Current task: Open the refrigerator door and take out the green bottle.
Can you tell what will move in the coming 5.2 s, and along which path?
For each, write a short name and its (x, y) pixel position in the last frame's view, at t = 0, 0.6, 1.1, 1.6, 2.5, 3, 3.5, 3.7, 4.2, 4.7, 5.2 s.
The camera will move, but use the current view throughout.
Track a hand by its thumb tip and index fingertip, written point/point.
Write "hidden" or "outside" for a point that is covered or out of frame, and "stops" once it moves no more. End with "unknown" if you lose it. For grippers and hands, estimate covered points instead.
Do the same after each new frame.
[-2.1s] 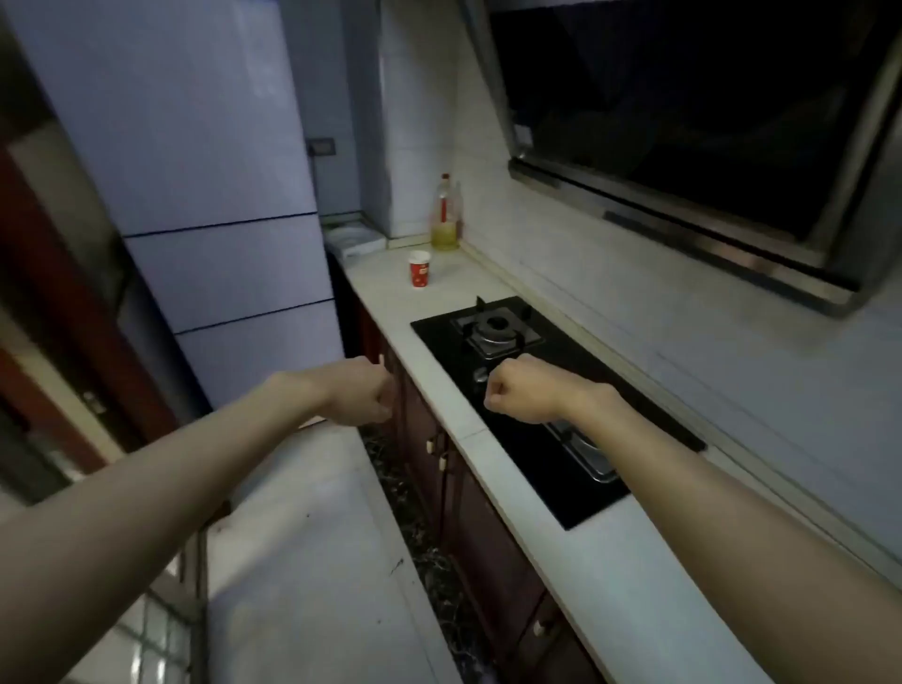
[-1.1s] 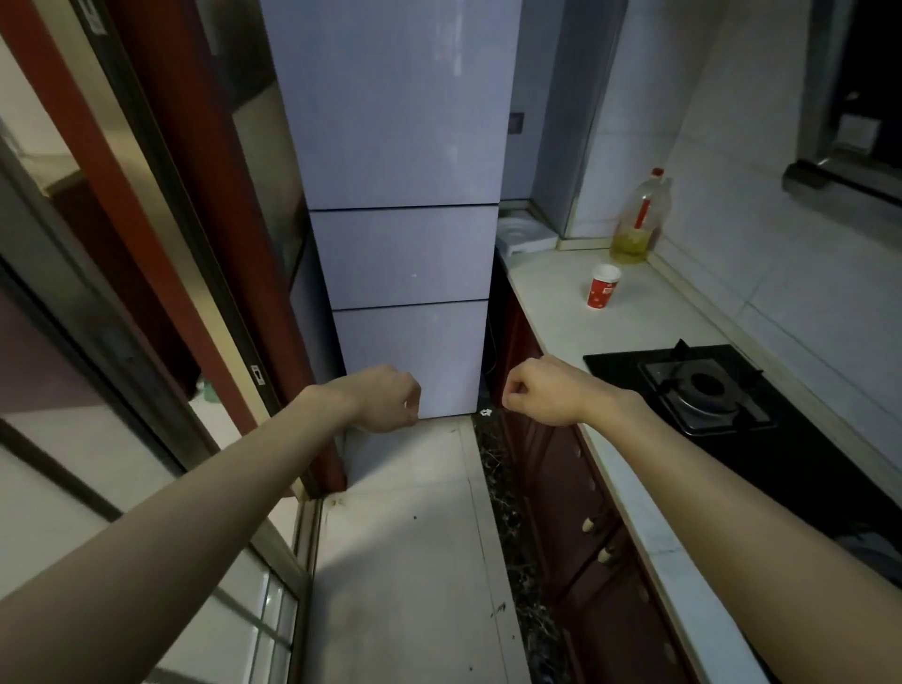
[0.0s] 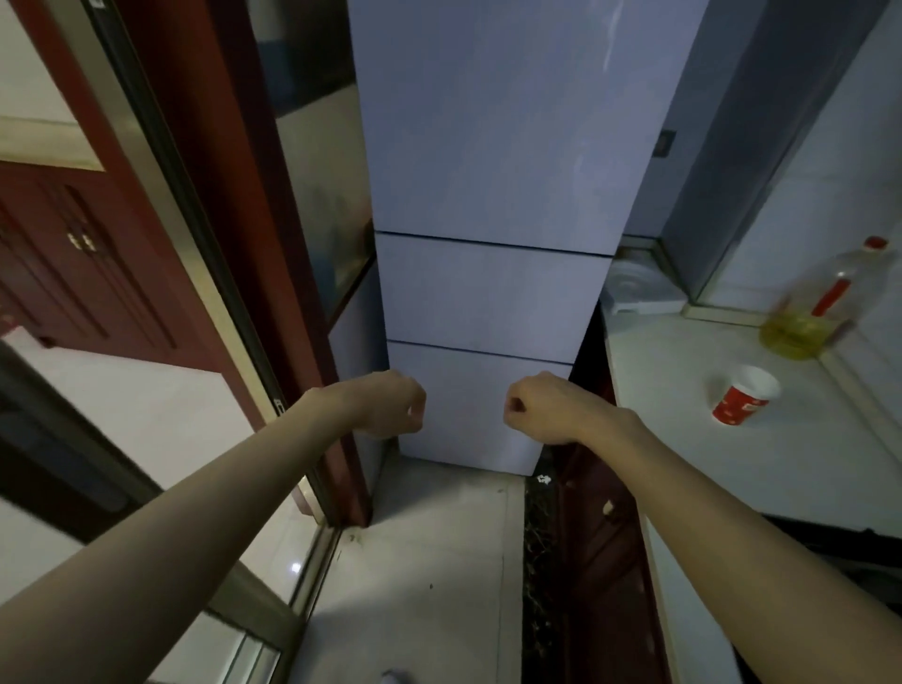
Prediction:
upper refrigerator door: (510, 120) (510, 120) (510, 120) (473, 95) (491, 89) (508, 113) (549, 98) (629, 120) (734, 154) (786, 172) (771, 130)
left hand: (421, 417)/(417, 416) (381, 298)/(374, 305) (368, 230)/(364, 242) (382, 229)/(382, 225) (356, 214)/(369, 200) (354, 258)/(367, 256) (403, 249)/(415, 248) (431, 239)/(436, 226) (504, 272)/(520, 274) (505, 241)/(519, 243) (476, 196)/(479, 198)
right hand: (509, 411)/(521, 421) (457, 283)/(468, 293) (404, 201)/(413, 209) (368, 146)/(371, 148) (352, 147)/(365, 142) (353, 192)/(369, 199) (429, 262)/(429, 248) (434, 255)/(452, 256) (515, 313)/(524, 304) (568, 257)/(576, 262) (555, 187)/(563, 192)

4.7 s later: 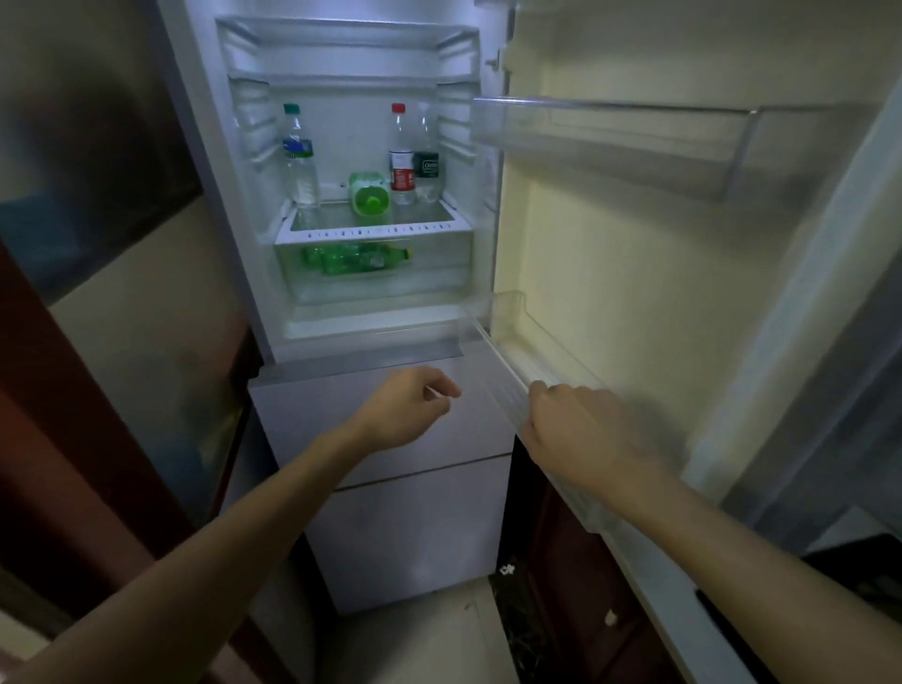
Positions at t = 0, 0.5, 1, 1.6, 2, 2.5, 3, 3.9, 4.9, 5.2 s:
upper refrigerator door: (662, 247) (622, 205) (622, 205) (622, 205) (622, 205) (622, 205) (622, 205) (622, 205) (622, 205) (644, 239)
large green drink bottle: (369, 195) (369, 195) (369, 195) (369, 195) (360, 201) (370, 186) (358, 183) (374, 383) (558, 549) (573, 563)
green bottle cap: (372, 203) (372, 203) (372, 203) (372, 203) (375, 193) (379, 181) (338, 135) (374, 316) (563, 453) (593, 470)
left hand: (442, 395)/(458, 391) (378, 331)/(380, 330) (362, 245)/(368, 247) (360, 221)/(363, 189) (363, 230)/(382, 204) (387, 189)/(390, 166) (357, 144)/(357, 138) (394, 329)/(394, 332) (610, 479)/(596, 470) (645, 500)/(625, 486)
right hand: (532, 408)/(545, 414) (470, 307)/(477, 308) (394, 246)/(407, 255) (396, 223)/(402, 224) (392, 233)/(397, 232) (402, 224)/(403, 226) (406, 235)/(409, 234) (429, 378)/(441, 381) outside outside

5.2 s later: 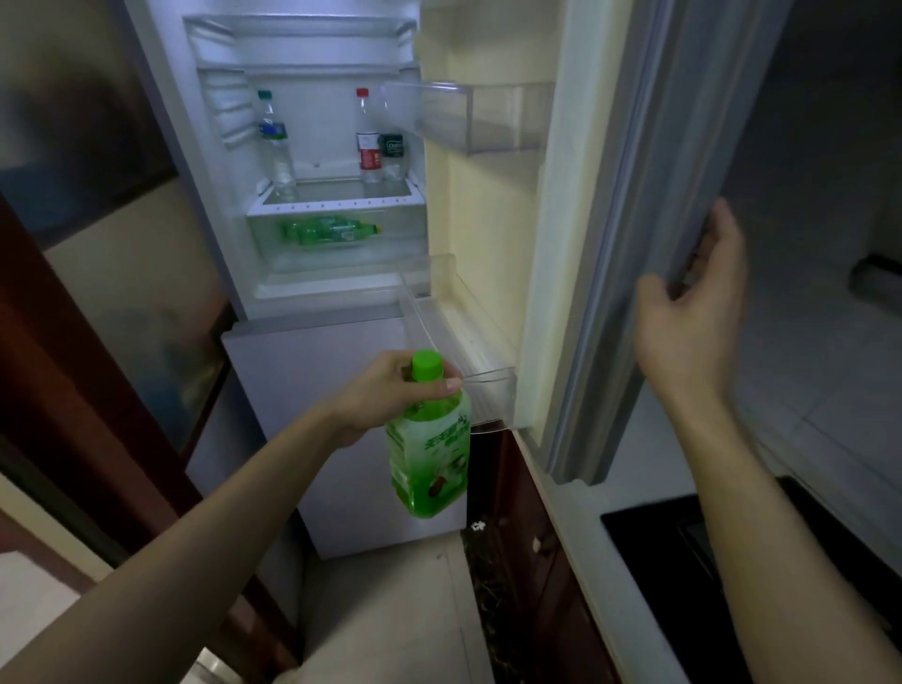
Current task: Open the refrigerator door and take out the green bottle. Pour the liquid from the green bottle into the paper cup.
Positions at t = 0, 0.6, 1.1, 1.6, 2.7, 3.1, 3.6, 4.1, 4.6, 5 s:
upper refrigerator door: (578, 212) (449, 190) (354, 162) (308, 143) (346, 144) (459, 262) stops
large green drink bottle: (428, 444) (312, 450) (174, 434) (124, 372) (192, 355) (322, 374) (511, 450) (557, 422) (540, 376) (545, 369)
green bottle cap: (427, 364) (301, 370) (166, 363) (117, 318) (196, 304) (337, 321) (527, 386) (577, 378) (557, 355) (559, 353)
left hand: (458, 383)/(459, 381) (339, 384)/(344, 378) (207, 376)/(217, 372) (154, 325)/(159, 324) (225, 312)/(228, 312) (360, 336)/(364, 335) (552, 405)/(552, 406) (594, 397)/(595, 399) (571, 368)/(572, 367) (573, 366)/(574, 363)
right hand: (651, 273)/(716, 201) (420, 260)/(477, 207) (173, 235)/(150, 156) (126, 211)/(103, 158) (283, 271)/(287, 238) (415, 353)/(422, 339) (618, 452)/(623, 436) (648, 467)/(663, 455) (594, 424)/(629, 422) (586, 400)/(615, 398)

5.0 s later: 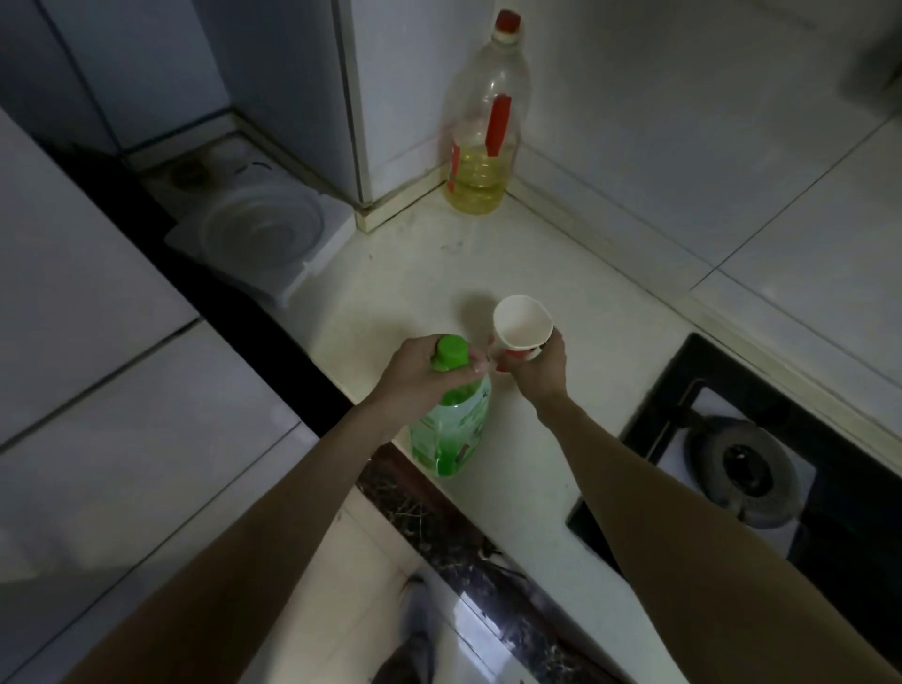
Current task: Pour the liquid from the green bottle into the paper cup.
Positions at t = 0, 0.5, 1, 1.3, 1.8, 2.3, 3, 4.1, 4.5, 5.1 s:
large green drink bottle: (451, 417) (460, 398) (658, 486) outside outside hidden hidden hidden hidden outside
green bottle cap: (451, 351) (477, 330) (714, 413) outside outside hidden hidden hidden hidden outside
red and white paper cup: (519, 331) (546, 337) (743, 442) outside outside hidden hidden hidden outside outside
left hand: (484, 367)/(484, 358) (510, 351)/(506, 342) (760, 463)/(743, 440) outside unknown
right hand: (488, 362)/(518, 331) (526, 360)/(556, 336) (708, 448)/(761, 428) (882, 651)/outside outside unknown

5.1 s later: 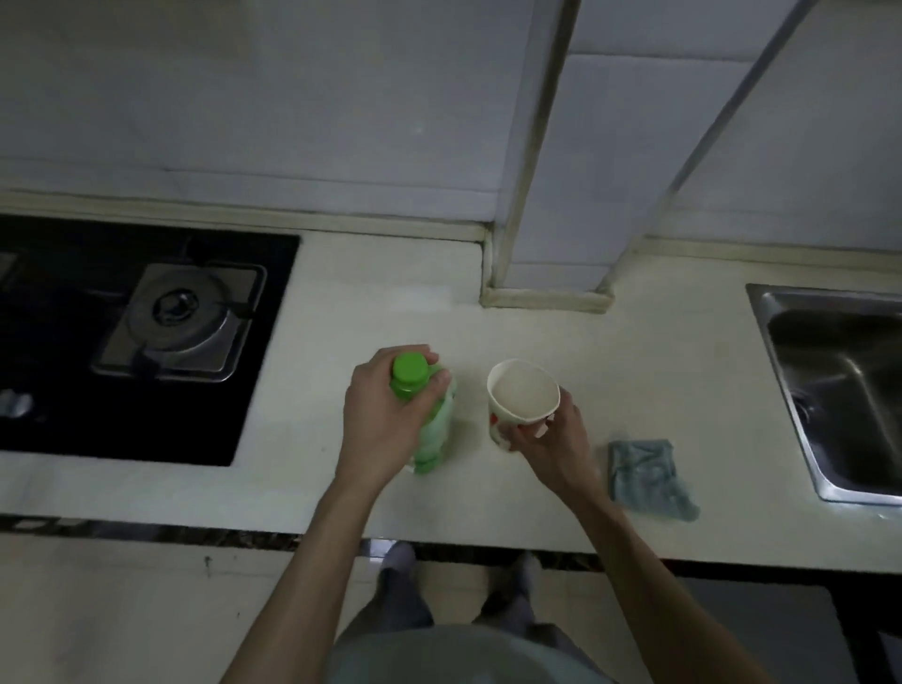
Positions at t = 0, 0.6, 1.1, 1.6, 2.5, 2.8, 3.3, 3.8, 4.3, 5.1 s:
large green drink bottle: (427, 420) (498, 424) (485, 405) (458, 425) (540, 445) (549, 451) (551, 471) (550, 470) (580, 492) (587, 499)
green bottle cap: (410, 371) (466, 369) (456, 348) (464, 378) hidden hidden hidden (677, 398) (699, 425) (704, 422)
red and white paper cup: (520, 403) (553, 401) (569, 391) stops
left hand: (444, 372)/(437, 357) (504, 367)/(496, 354) (497, 351)/(481, 322) (491, 402)/(482, 346) (523, 493)/(510, 416) (537, 505)/(526, 418) (549, 530)/(557, 432) (549, 535)/(553, 417) (587, 558)/(578, 433) (604, 563)/(583, 440)
right hand: (500, 425)/(536, 391) (530, 432)/(567, 390) (594, 357)/(594, 337) (446, 391)/(446, 354) (613, 361)/(632, 411) (636, 377)/(659, 430) (674, 353)/(693, 421) (680, 398)/(656, 370) (689, 418)/(689, 414) (730, 408)/(675, 387)

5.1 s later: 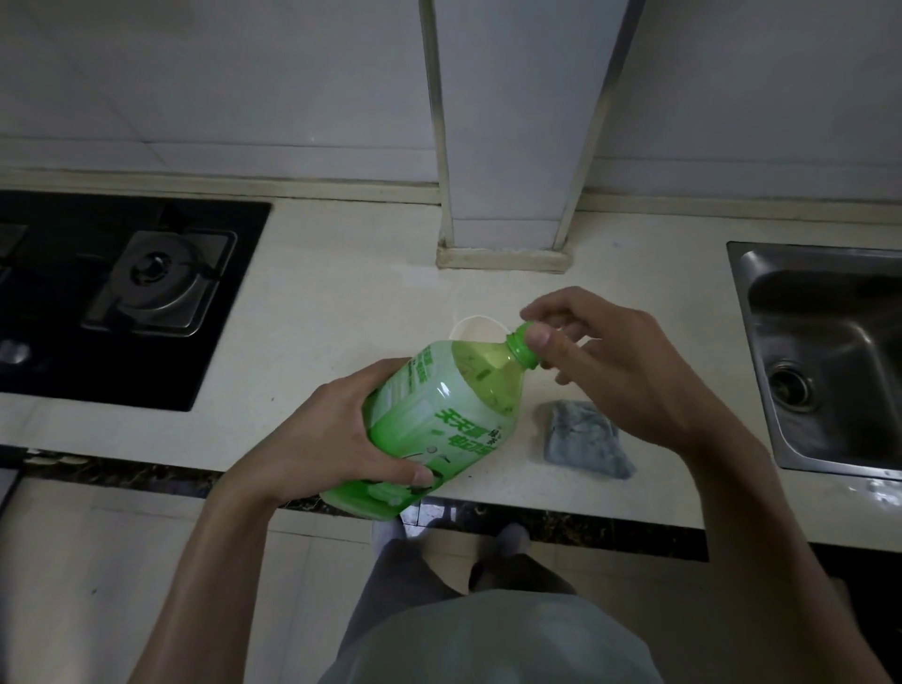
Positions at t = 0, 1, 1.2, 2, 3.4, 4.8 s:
large green drink bottle: (428, 423) (420, 404) (402, 387) (390, 385) (380, 355) (377, 348)
green bottle cap: (527, 343) (559, 308) (559, 315) (535, 378) (534, 391) (535, 393)
left hand: (432, 482)/(436, 369) (423, 457)/(418, 356) (412, 433)/(401, 345) (395, 422)/(383, 341) (380, 391)/(392, 307) (374, 385)/(390, 301)
right hand: (529, 320)/(519, 313) (549, 323)/(544, 291) (550, 323)/(550, 301) (524, 383)/(526, 368) (525, 397)/(526, 382) (525, 399)/(526, 383)

